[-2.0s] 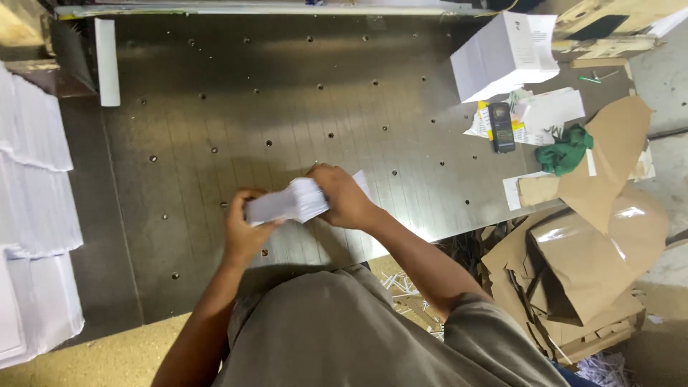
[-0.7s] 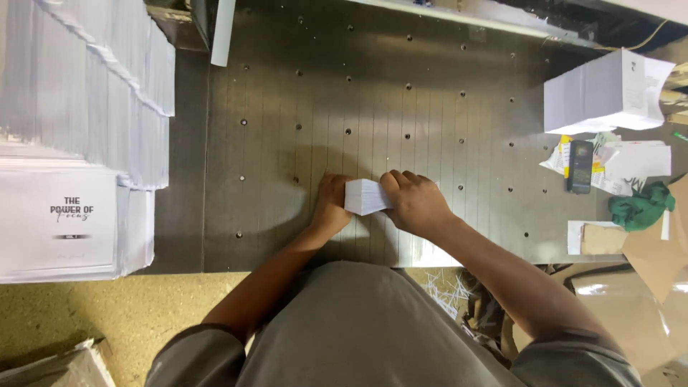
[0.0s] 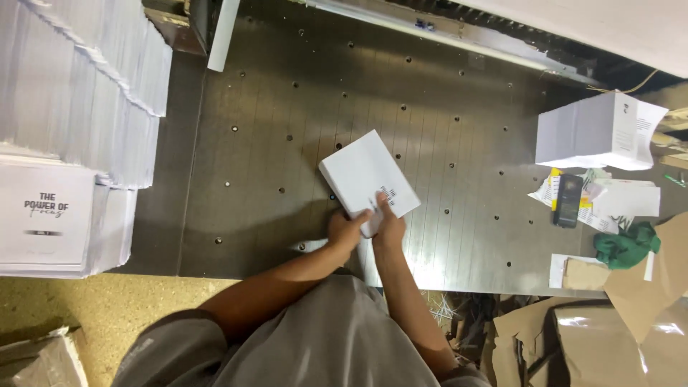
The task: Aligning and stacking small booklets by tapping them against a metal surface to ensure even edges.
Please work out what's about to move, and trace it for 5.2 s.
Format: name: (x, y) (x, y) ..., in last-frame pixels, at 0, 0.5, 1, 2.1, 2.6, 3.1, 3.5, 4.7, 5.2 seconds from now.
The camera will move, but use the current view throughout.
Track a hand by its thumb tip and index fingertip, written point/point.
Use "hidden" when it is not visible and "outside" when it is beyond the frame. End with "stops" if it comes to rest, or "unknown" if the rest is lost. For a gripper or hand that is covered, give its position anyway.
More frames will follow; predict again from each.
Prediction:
stack of white printed booklets: (369, 181) (366, 121) (365, 51) (364, 57) hidden hidden hidden (363, 33) (363, 33)
left hand: (378, 210)/(361, 208) (349, 148)/(325, 137) (350, 49)/(331, 55) (341, 64)/(331, 71) (332, 57)/(322, 49) (338, 51)/(324, 24) (339, 50)/(324, 18) unknown
right hand: (380, 189)/(384, 192) (368, 153)/(371, 152) (378, 59)/(380, 66) (380, 71)/(381, 81) (391, 63)/(391, 70) (421, 66)/(426, 67) (382, 58)/(392, 53) (518, 264)/(508, 294) unknown

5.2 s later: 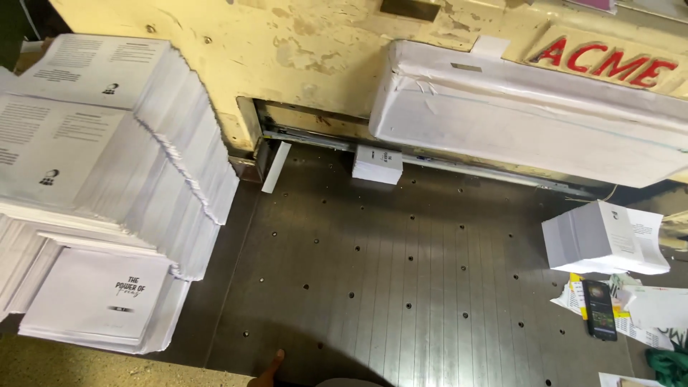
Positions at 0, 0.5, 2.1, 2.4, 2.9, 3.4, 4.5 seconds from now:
stack of white printed booklets: (377, 164) (377, 164) (377, 164) (381, 166) (378, 167) (310, 235) (307, 338)

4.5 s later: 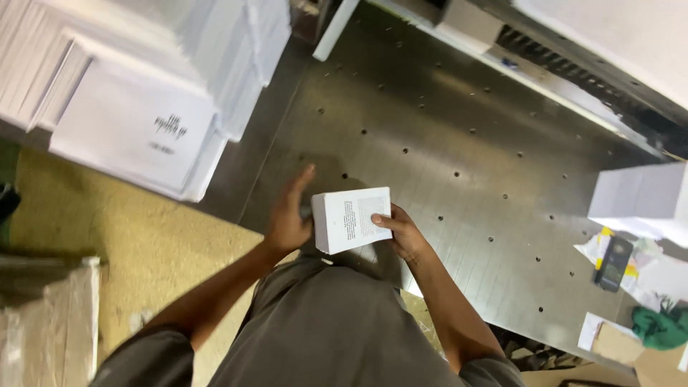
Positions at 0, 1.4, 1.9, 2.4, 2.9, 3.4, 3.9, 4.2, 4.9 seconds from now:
stack of white printed booklets: (353, 219) (411, 208) (534, 179) (580, 180) (598, 182) (588, 184) stops
small booklet stack with black logo: (470, 24) (470, 24) (470, 24) (470, 24) (470, 24) hidden hidden hidden (477, 145)
left hand: (314, 200)/(324, 194) (395, 210)/(399, 190) (532, 179)/(509, 173) (574, 180)/(557, 179) (614, 182)/(575, 178) (459, 136)/(464, 116) (435, 76)/(437, 27) (432, 64)/(428, 24) (472, 137)/(447, 146)
right hand: (371, 217)/(364, 206) (416, 220)/(433, 197) (519, 275)/(520, 276) (521, 273)/(523, 275) (521, 273)/(523, 274) (502, 214)/(500, 218) (459, 74)/(467, 79) (449, 88)/(459, 87) (465, 179)/(467, 173)

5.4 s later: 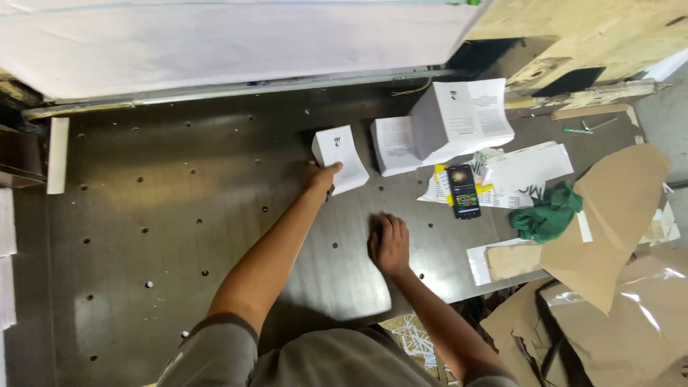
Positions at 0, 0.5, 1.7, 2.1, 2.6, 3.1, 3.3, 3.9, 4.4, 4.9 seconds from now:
small booklet stack with black logo: (341, 159) (361, 149) hidden hidden hidden hidden hidden hidden hidden (354, 154)
stack of white printed booklets: outside outside outside outside outside outside outside outside outside (84, 373)
left hand: (346, 164)/(325, 165) (362, 146)/(348, 156) outside outside outside outside outside outside outside (66, 384)/(61, 380)
right hand: (371, 232)/(379, 216) (379, 237)/(382, 226) outside outside outside outside outside outside outside (117, 368)/(102, 349)

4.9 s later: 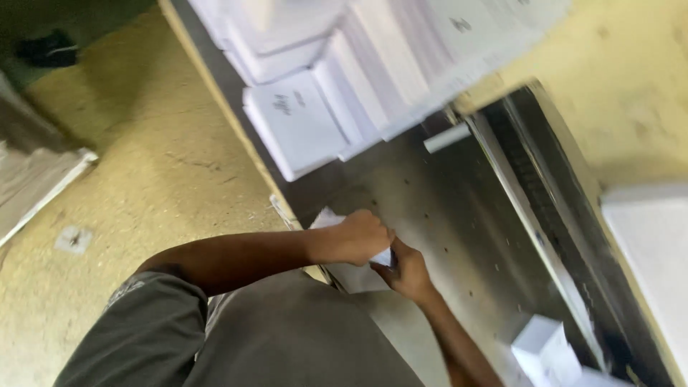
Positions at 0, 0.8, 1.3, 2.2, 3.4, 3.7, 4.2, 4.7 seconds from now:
stack of white printed booklets: (349, 236) (450, 330) (457, 348) (449, 317) (476, 345) (474, 348) (473, 352) (469, 314)
left hand: (372, 247)/(378, 244) (432, 332)/(437, 304) (441, 348)/(464, 302) (436, 318)/(434, 279) (462, 342)/(492, 307) (438, 338)/(481, 307) (440, 345)/(481, 301) (469, 321)/(470, 294)
right hand: (374, 266)/(382, 248) (440, 335)/(435, 340) (456, 364)/(490, 345) (461, 325)/(474, 323) (460, 351)/(494, 343) (464, 363)/(502, 348) (458, 373)/(511, 355) (462, 327)/(472, 319)

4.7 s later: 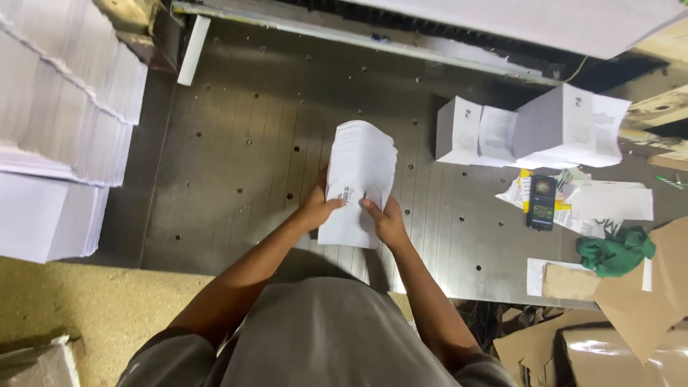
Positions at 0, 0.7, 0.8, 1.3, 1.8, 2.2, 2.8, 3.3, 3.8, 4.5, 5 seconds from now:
stack of white printed booklets: (358, 183) (352, 218) (353, 219) (348, 220) (350, 225) (352, 225) (317, 210) (324, 210) (320, 211) (305, 179) (320, 41)
left hand: (348, 196)/(341, 167) (321, 239)/(318, 178) (320, 238)/(319, 179) (311, 232)/(322, 207) (329, 236)/(317, 219) (328, 233)/(314, 218) (310, 222)/(299, 196) (311, 219)/(303, 199) (308, 205)/(294, 212) (284, 196)/(278, 195) (295, 51)/(288, 58)
right hand: (361, 200)/(373, 179) (351, 238)/(371, 199) (351, 239)/(369, 206) (349, 236)/(364, 213) (339, 241)/(332, 222) (341, 233)/(334, 217) (329, 222)/(346, 195) (344, 224)/(339, 196) (350, 221)/(342, 203) (305, 180)/(325, 185) (336, 50)/(350, 59)

